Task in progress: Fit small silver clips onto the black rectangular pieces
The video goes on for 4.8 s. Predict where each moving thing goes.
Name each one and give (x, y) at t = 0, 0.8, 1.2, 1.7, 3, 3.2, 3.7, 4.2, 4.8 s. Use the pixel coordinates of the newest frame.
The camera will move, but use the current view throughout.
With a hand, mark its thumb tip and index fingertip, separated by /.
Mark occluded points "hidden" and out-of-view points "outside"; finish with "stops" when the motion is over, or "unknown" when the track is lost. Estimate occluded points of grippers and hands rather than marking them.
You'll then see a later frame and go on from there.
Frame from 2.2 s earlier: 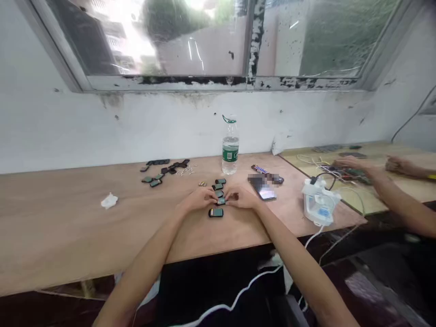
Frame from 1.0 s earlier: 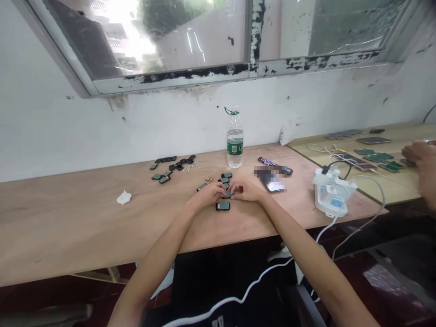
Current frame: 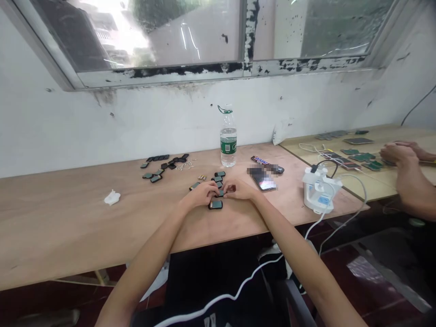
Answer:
black rectangular piece: (216, 205) (216, 205) (216, 205) (216, 205) (220, 188) stops
left hand: (213, 194)/(220, 197) (191, 178)/(193, 177) (195, 178)/(198, 176) (202, 182)/(202, 184) (216, 190)/(217, 189) (215, 193)/(216, 192) (215, 195)/(218, 194) (214, 192)/(220, 188) (215, 191)/(219, 190)
right hand: (223, 197)/(224, 196) (223, 197)/(224, 195) (224, 197)/(224, 195) (219, 196)/(220, 195) (218, 192)/(219, 188) (218, 194)/(218, 189) (218, 196)/(218, 190) (220, 194)/(219, 187) (220, 192)/(219, 186)

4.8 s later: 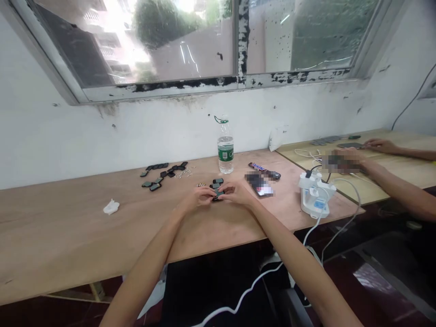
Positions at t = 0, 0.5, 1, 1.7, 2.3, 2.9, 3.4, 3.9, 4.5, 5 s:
black rectangular piece: (219, 195) (219, 196) (217, 203) stops
black rectangular piece: (194, 195) (194, 195) (194, 195) (194, 195) (203, 190) (218, 196) (220, 197) (219, 196) (222, 192) (228, 190)
left hand: (213, 198)/(217, 197) (215, 200)/(218, 196) (195, 181)/(197, 180) (194, 187)/(196, 186) (202, 194)/(200, 192) (214, 201)/(216, 197) (215, 202)/(216, 202) (213, 198)/(217, 198) (208, 187)/(210, 187) (203, 196)/(204, 196)
right hand: (218, 199)/(218, 193) (219, 199)/(218, 193) (217, 207)/(218, 202) (217, 209)/(220, 206) (218, 195)/(218, 195) (218, 201)/(216, 195) (218, 202)/(217, 195) (219, 201)/(217, 194) (220, 196)/(220, 191) (229, 192)/(229, 190)

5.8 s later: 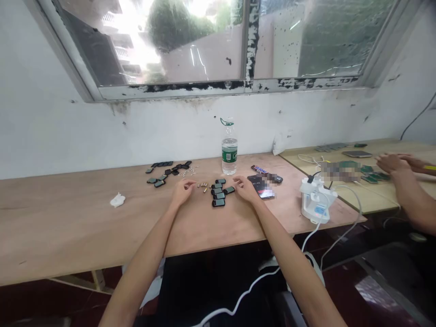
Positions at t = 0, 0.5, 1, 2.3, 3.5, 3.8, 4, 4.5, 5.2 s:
black rectangular piece: (229, 190) (230, 189) (229, 189) (228, 187) (218, 191) (218, 191) (217, 191) (230, 184) (230, 188)
left hand: (194, 183)/(197, 183) (206, 192)/(209, 194) (204, 197)/(206, 196) (213, 194)/(213, 191) (217, 195)/(216, 188) (216, 195)/(214, 189) (216, 197)/(212, 190) (207, 186)/(210, 184) (212, 193)/(210, 193)
right hand: (235, 185)/(232, 180) (238, 195)/(226, 188) (238, 194)/(227, 188) (225, 190)/(224, 187) (219, 194)/(217, 191) (217, 196)/(215, 191) (217, 197)/(214, 191) (231, 184)/(230, 182) (229, 188)/(220, 186)

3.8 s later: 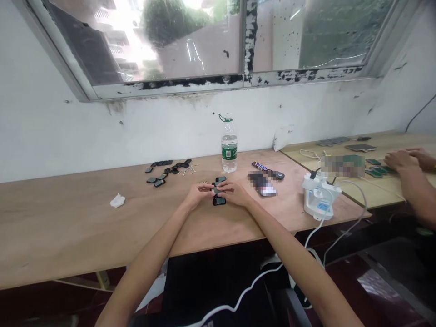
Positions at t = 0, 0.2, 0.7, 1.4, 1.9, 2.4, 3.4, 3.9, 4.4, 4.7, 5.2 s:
black rectangular piece: (217, 190) (217, 190) (230, 182) (230, 187) hidden hidden hidden hidden hidden hidden hidden
left hand: (216, 194)/(213, 188) (215, 196)/(212, 190) (207, 185)/(209, 183) (212, 192)/(209, 193) (209, 195)/(210, 196) (208, 192)/(208, 191) (211, 185)/(213, 185) (213, 187)/(213, 181) (212, 187)/(210, 184) (213, 190)/(209, 185) (209, 187)/(209, 185)
right hand: (217, 195)/(214, 190) (216, 197)/(214, 191) (231, 182)/(230, 181) (229, 187)/(220, 185) (222, 187)/(215, 187) (222, 190)/(216, 187) (217, 187)/(213, 184) (217, 188)/(212, 183) (215, 189)/(211, 183) stops

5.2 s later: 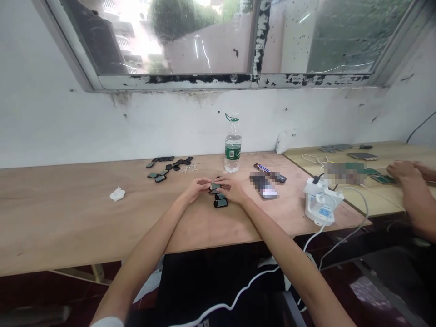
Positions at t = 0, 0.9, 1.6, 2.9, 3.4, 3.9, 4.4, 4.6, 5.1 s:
black rectangular piece: (215, 186) (236, 177) (229, 190) hidden hidden hidden hidden hidden (229, 192)
right hand: (216, 189)/(213, 184) (236, 179)/(236, 178) (232, 186)/(226, 186) (218, 184)/(214, 179) (216, 184)/(212, 179) (213, 183)/(210, 178) (213, 185)/(210, 181) (212, 186)/(210, 182) (229, 178)/(228, 175)

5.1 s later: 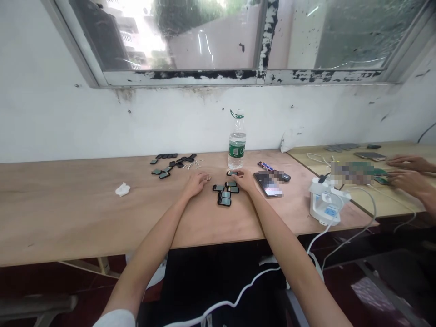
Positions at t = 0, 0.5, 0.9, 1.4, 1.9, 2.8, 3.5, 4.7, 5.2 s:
black rectangular piece: (218, 188) (218, 188) (218, 187) (217, 184) (217, 181) stops
left hand: (208, 180)/(210, 176) (211, 183)/(213, 186) (210, 186)/(212, 188) (207, 179)/(213, 178) (209, 178)/(213, 178) (213, 176)/(215, 178) (216, 180)/(213, 175) (213, 176)/(213, 178) (216, 180)/(212, 180)
right hand: (232, 176)/(231, 172) (223, 182)/(221, 183) (217, 188)/(217, 189) (217, 185)/(215, 184) (218, 185)/(215, 179) (219, 180)/(215, 176) stops

